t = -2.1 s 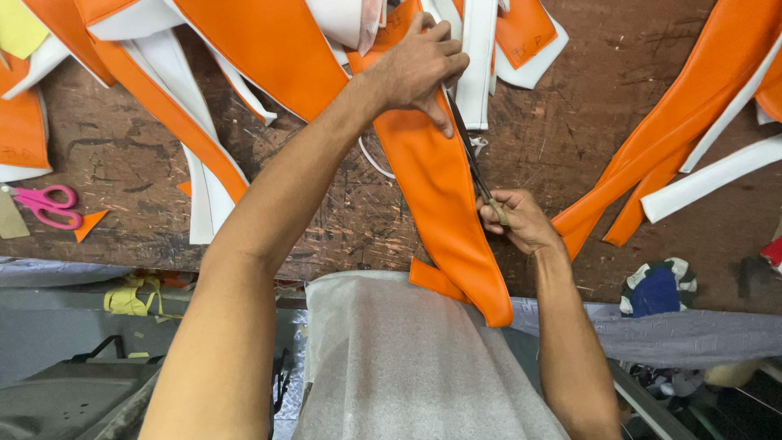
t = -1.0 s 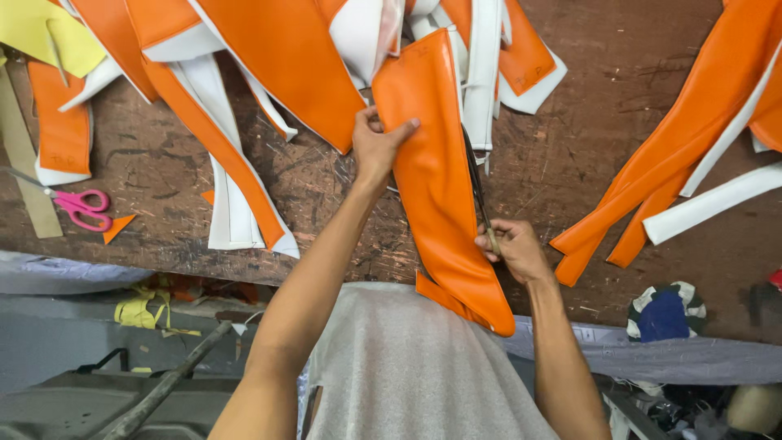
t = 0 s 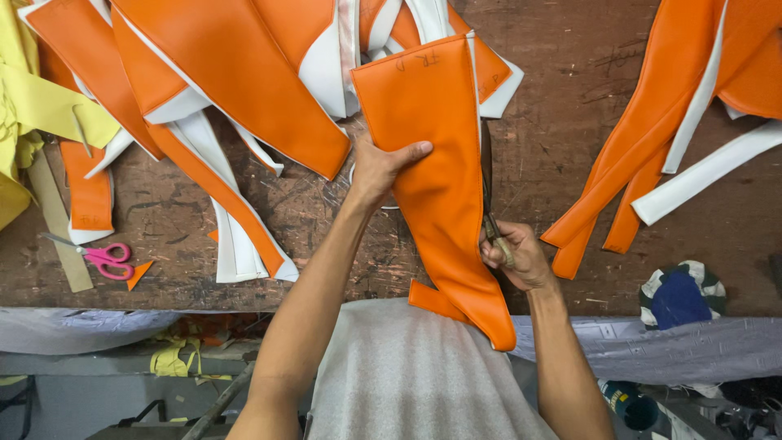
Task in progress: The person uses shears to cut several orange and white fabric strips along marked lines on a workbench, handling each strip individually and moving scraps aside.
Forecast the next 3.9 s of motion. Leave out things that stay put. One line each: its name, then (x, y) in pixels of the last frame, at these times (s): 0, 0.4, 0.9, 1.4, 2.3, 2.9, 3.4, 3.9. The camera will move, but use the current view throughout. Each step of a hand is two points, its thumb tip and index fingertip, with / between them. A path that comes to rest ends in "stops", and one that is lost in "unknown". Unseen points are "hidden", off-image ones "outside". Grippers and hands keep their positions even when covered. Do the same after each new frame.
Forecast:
large metal shears: (489, 208) (492, 203) (497, 203) (501, 196) (507, 182) (534, 174) outside (567, 201)
wide tapered orange fabric panel: (440, 189) (441, 191) (446, 192) (451, 202) (454, 213) (454, 194) (721, 85) (632, 95)
thin white fabric trimming: hidden hidden (353, 174) (354, 166) (354, 162) (370, 153) (421, 131) (346, 159)
left hand: (427, 146)/(419, 131) (433, 149)/(424, 131) (436, 152)/(429, 133) (441, 163)/(434, 141) (446, 190)/(444, 169) (452, 175)/(448, 138) (696, 34)/outside (403, 254)/(399, 243)
right hand: (495, 253)/(481, 242) (501, 250)/(486, 242) (499, 248)/(490, 242) (508, 249)/(491, 237) (509, 235)/(496, 224) (518, 225)/(511, 216) (716, 261)/(721, 262) (539, 233)/(541, 227)

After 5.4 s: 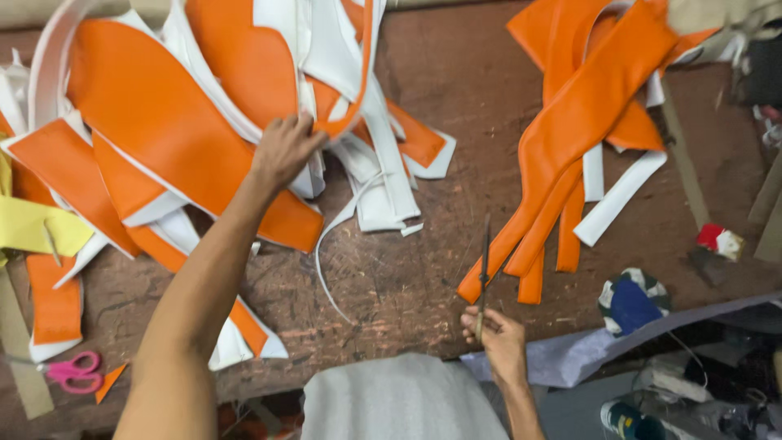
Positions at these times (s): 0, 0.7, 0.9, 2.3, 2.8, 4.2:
large metal shears: (484, 275) (494, 278) (495, 278) (455, 298) (456, 299) (496, 263)
long narrow orange strip with white backing: (348, 116) (298, 236) (295, 220) stops
left hand: (312, 144)/(318, 137) (416, 302)/(436, 285) (429, 315)/(431, 302) (425, 263)/(426, 251) (426, 264)/(425, 255) (449, 268)/(444, 251)
right hand: (466, 320)/(467, 311) (476, 312)/(476, 309) (481, 319)/(480, 311) (463, 344)/(456, 341) (462, 348)/(458, 343) (467, 308)/(470, 296)

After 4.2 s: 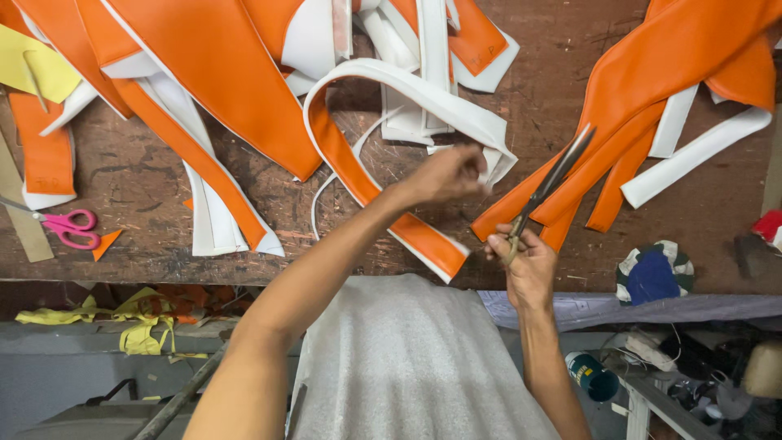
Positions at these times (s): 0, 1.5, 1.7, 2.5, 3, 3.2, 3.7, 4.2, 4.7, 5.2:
large metal shears: (539, 197) (476, 213) (502, 173) (475, 180) (470, 248) (471, 242) (466, 236) (466, 237) (466, 239) (463, 243)
long narrow orange strip with white backing: (315, 110) (351, 106) outside (387, 21) (386, 39) (389, 40) (387, 45) (391, 48) (391, 52) (393, 55)
left hand: (483, 194)/(480, 173) (389, 22)/(387, 19) outside (432, 170)/(434, 159) (435, 180)/(439, 164) (435, 182)/(437, 164) (436, 189)/(437, 165) (436, 190)/(438, 169) (435, 192)/(436, 173) (433, 185)/(436, 168)
right hand: (494, 240)/(498, 228) (462, 264)/(468, 251) (466, 227)/(471, 212) (465, 226)/(463, 219) (484, 300)/(471, 297) (481, 292)/(468, 291) (475, 283)/(464, 283) (477, 285)/(465, 286) (474, 287)/(465, 288) (471, 295)/(464, 293)

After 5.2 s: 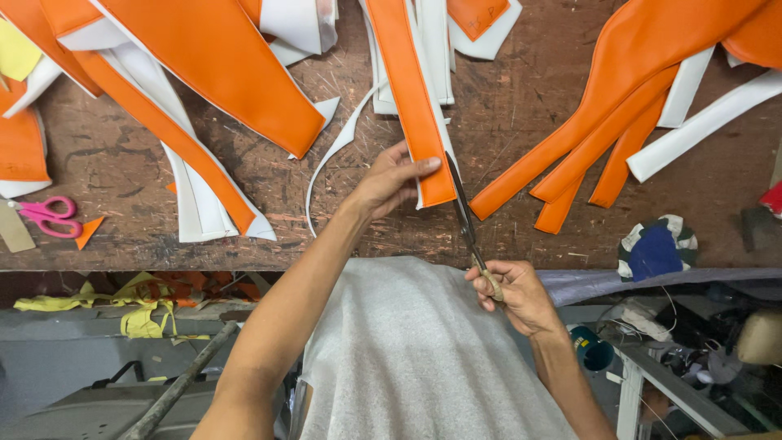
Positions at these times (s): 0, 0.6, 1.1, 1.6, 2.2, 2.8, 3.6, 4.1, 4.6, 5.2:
large metal shears: (467, 227) (468, 221) (464, 212) (465, 211) (467, 205) (466, 201) (467, 201) (468, 188) (467, 188) (473, 184)
long narrow orange strip with white backing: (390, 22) (395, 24) (400, 32) (400, 31) (410, 58) (418, 60) (422, 67) (429, 67) (430, 67) (437, 67)
left hand: (436, 167)/(437, 148) (442, 180)/(446, 161) (435, 163)/(440, 142) (431, 159)/(436, 140) (437, 169)/(442, 149) (437, 147)/(440, 129) (436, 138)/(438, 122) (444, 137)/(445, 117) (440, 127)/(442, 112) (451, 133)/(450, 115)
right hand: (476, 281)/(468, 278) (474, 273)/(468, 269) (471, 266)/(462, 263) (470, 266)/(465, 263) (473, 255)/(461, 252) (475, 254)/(461, 250) (472, 252)/(465, 250) (472, 237)/(457, 232) (470, 241)/(461, 238) (477, 229)/(459, 225)

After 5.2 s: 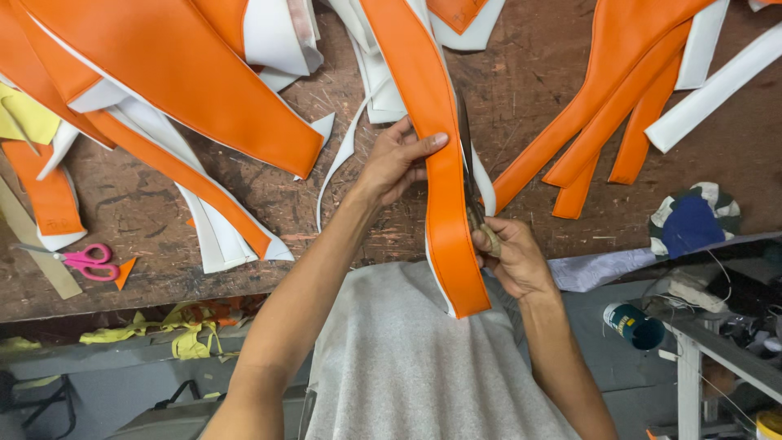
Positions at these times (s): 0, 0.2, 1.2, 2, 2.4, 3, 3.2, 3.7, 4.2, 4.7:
large metal shears: (470, 186) (469, 185) (472, 190) (468, 182) (463, 185) (464, 179) (466, 181) (466, 182) (465, 171) (463, 169)
long narrow orange strip with white backing: (419, 73) (416, 72) (429, 118) (427, 109) (416, 113) (424, 136) (425, 140) (432, 165) stops
left hand: (441, 138)/(441, 118) (440, 139)/(441, 120) (450, 197)/(454, 175) (431, 116)/(433, 106) (426, 126)/(422, 109) (435, 152)/(432, 128) (435, 155)/(433, 132) (440, 178)/(439, 154) (448, 179)/(445, 155) (442, 132)/(441, 120)
right hand: (478, 232)/(462, 228) (477, 236)/(463, 234) (480, 241)/(470, 240) (475, 234)/(467, 232) (470, 237)/(461, 238) (473, 228)/(464, 230) (474, 231)/(467, 232) (473, 228)/(465, 229) (467, 222)/(458, 228) (458, 224)/(457, 225)

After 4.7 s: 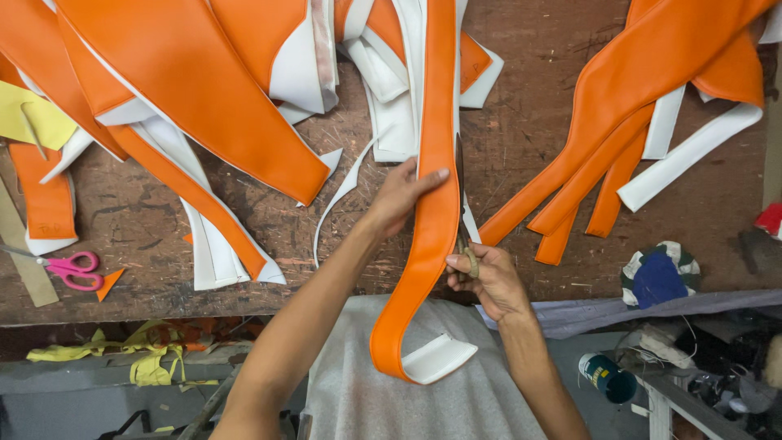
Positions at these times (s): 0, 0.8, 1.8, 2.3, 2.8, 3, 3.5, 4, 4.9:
large metal shears: (461, 208) (463, 208) (474, 213) (484, 199) (503, 195) (509, 182) (509, 171) (516, 184) (526, 177)
long narrow orange strip with white backing: (437, 202) (437, 210) (444, 246) (449, 242) (475, 234) (477, 232) (477, 231) (480, 235) (482, 242)
left hand: (445, 173)/(443, 163) (444, 170)/(438, 155) (458, 201)/(454, 179) (470, 179)/(460, 152) (508, 103)/(503, 34) (512, 117)/(506, 48) (512, 118)/(500, 44) (511, 135)/(499, 65) (511, 175)/(512, 112)
right hand: (454, 258)/(453, 260) (467, 252)/(460, 260) (472, 256)/(470, 264) (466, 249)/(462, 240) (482, 260)/(473, 231) (491, 251)/(476, 220) (491, 245)/(481, 222) (501, 259)/(480, 217) (507, 244)/(493, 220)

